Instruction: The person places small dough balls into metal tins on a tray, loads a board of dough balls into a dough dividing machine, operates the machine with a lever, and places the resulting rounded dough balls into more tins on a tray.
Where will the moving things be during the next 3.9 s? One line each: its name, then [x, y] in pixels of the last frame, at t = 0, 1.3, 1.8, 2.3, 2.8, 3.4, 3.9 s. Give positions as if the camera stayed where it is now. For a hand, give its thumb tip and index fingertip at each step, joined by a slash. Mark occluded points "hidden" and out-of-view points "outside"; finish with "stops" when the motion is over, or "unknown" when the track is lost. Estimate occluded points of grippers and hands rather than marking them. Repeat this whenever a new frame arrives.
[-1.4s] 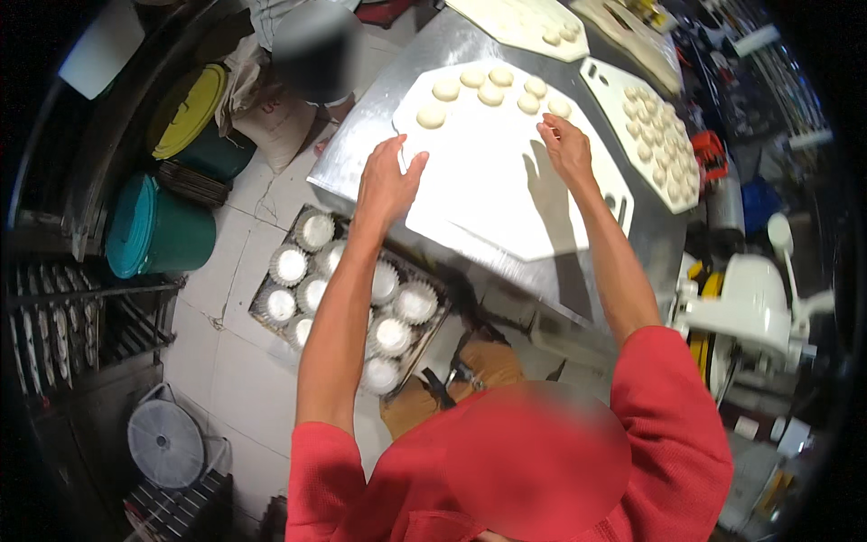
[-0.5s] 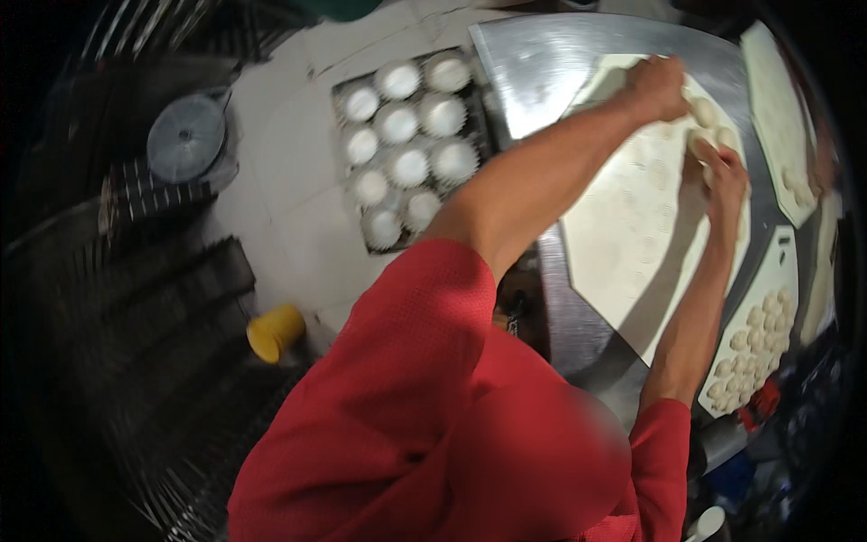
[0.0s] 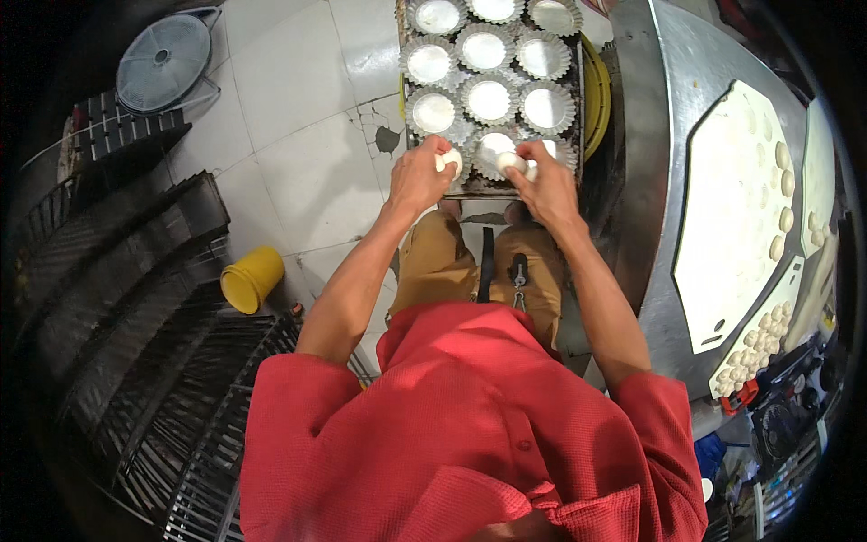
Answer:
small dough ball: [511, 164] hidden hidden [497, 150] stops
small dough ball: [531, 171] [493, 92] stops
small dough ball: [782, 154] [782, 154] [787, 158] [641, 75] [427, 54] [441, 51] [441, 51]
small dough ball: [787, 183] [787, 183] [787, 183] [806, 214] [665, 68] [427, 1] [456, 4]
small dough ball: [786, 220] [786, 220] [799, 245] [713, 142] [500, 39] outside [512, 5]
small dough ball: [776, 248] [776, 248] [776, 248] [777, 257] [484, 39] [494, 44] [494, 44]
left hand: [455, 164]/[446, 150] [756, 143]/[764, 130] [808, 167]/[801, 159] [803, 224]/[808, 204] [427, 49]/[420, 34] outside outside
right hand: [514, 170]/[525, 155] [794, 228]/[799, 222] [814, 255]/[811, 245] [785, 259]/[787, 263] [486, 33]/[496, 23] outside [655, 84]/[670, 68]

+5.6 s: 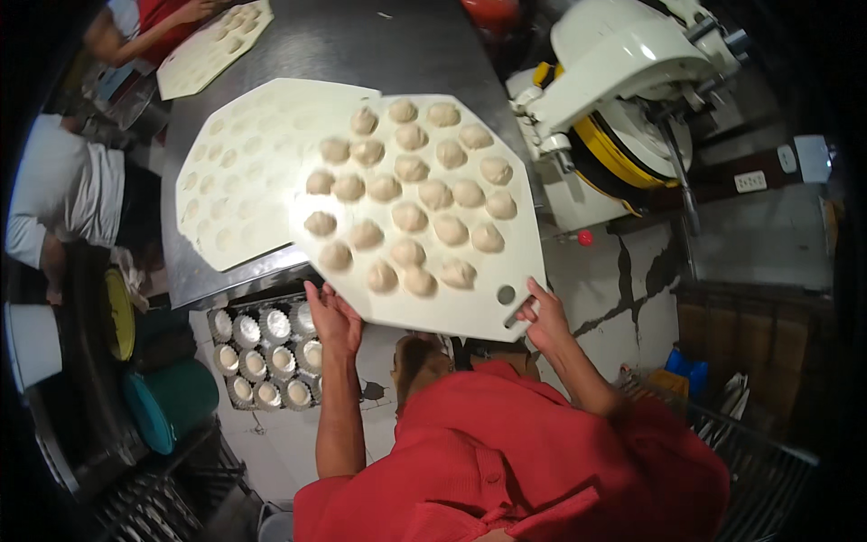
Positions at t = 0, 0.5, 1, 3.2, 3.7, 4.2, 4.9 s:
white octagonal board of rough dough pieces: [413, 210] [585, 284] [618, 204] [625, 201] stops
long curved chrome lever: hidden hidden hidden hidden hidden [799, 285] [751, 230]
left hand: [305, 283]/[339, 263] [522, 302]/[536, 291] [604, 229]/[608, 227] [664, 60]/[651, 35] [803, 233]/[806, 220] [780, 265]/[783, 262] [707, 222]/[698, 215]
right hand: [538, 281]/[534, 286] [666, 333]/[659, 337] [680, 268]/[674, 268] unknown

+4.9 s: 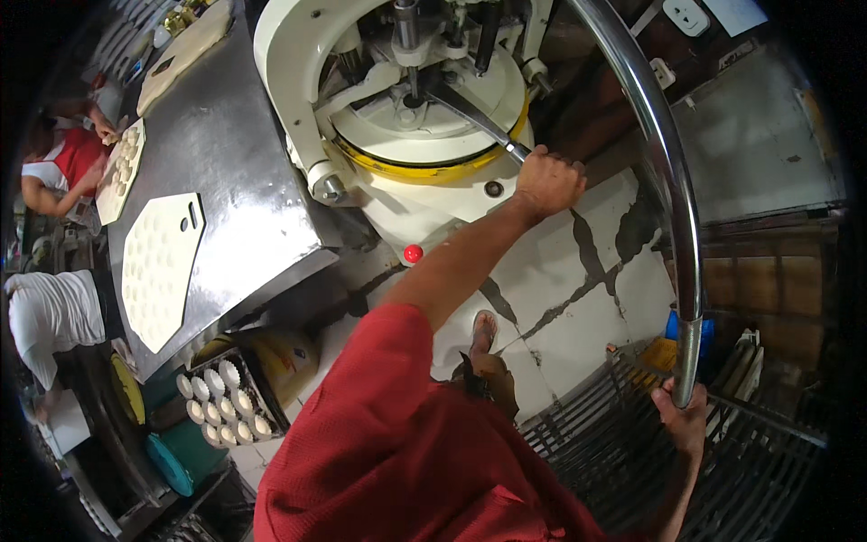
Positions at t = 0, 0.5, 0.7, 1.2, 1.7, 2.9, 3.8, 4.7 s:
long curved chrome lever: [673, 176] [600, 148] [576, 148] [613, 126] [714, 202] [715, 261] [718, 279] [696, 270]
short metal lever with gray grip: [526, 156] [511, 169] stops
lever with red ball knob: [413, 253] [413, 253] [418, 244] [387, 278] [369, 296] stops
left hand: [584, 189]/[566, 183] [550, 237]/[541, 220] [449, 233]/[441, 228] [400, 277]/[395, 273] [381, 288]/[376, 283] stops
right hand: [656, 399]/[671, 392] [606, 367]/[612, 365] [608, 356]/[616, 361] [605, 359]/[609, 353] [622, 366]/[622, 344] [624, 370]/[628, 351] [629, 375]/[638, 353] [614, 358]/[617, 346]

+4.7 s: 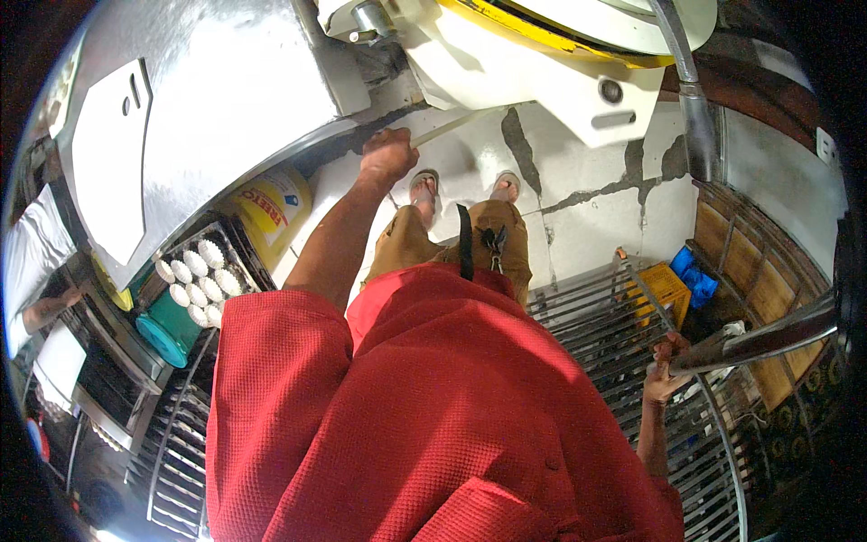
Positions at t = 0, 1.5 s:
long curved chrome lever: [772, 336] [795, 324]

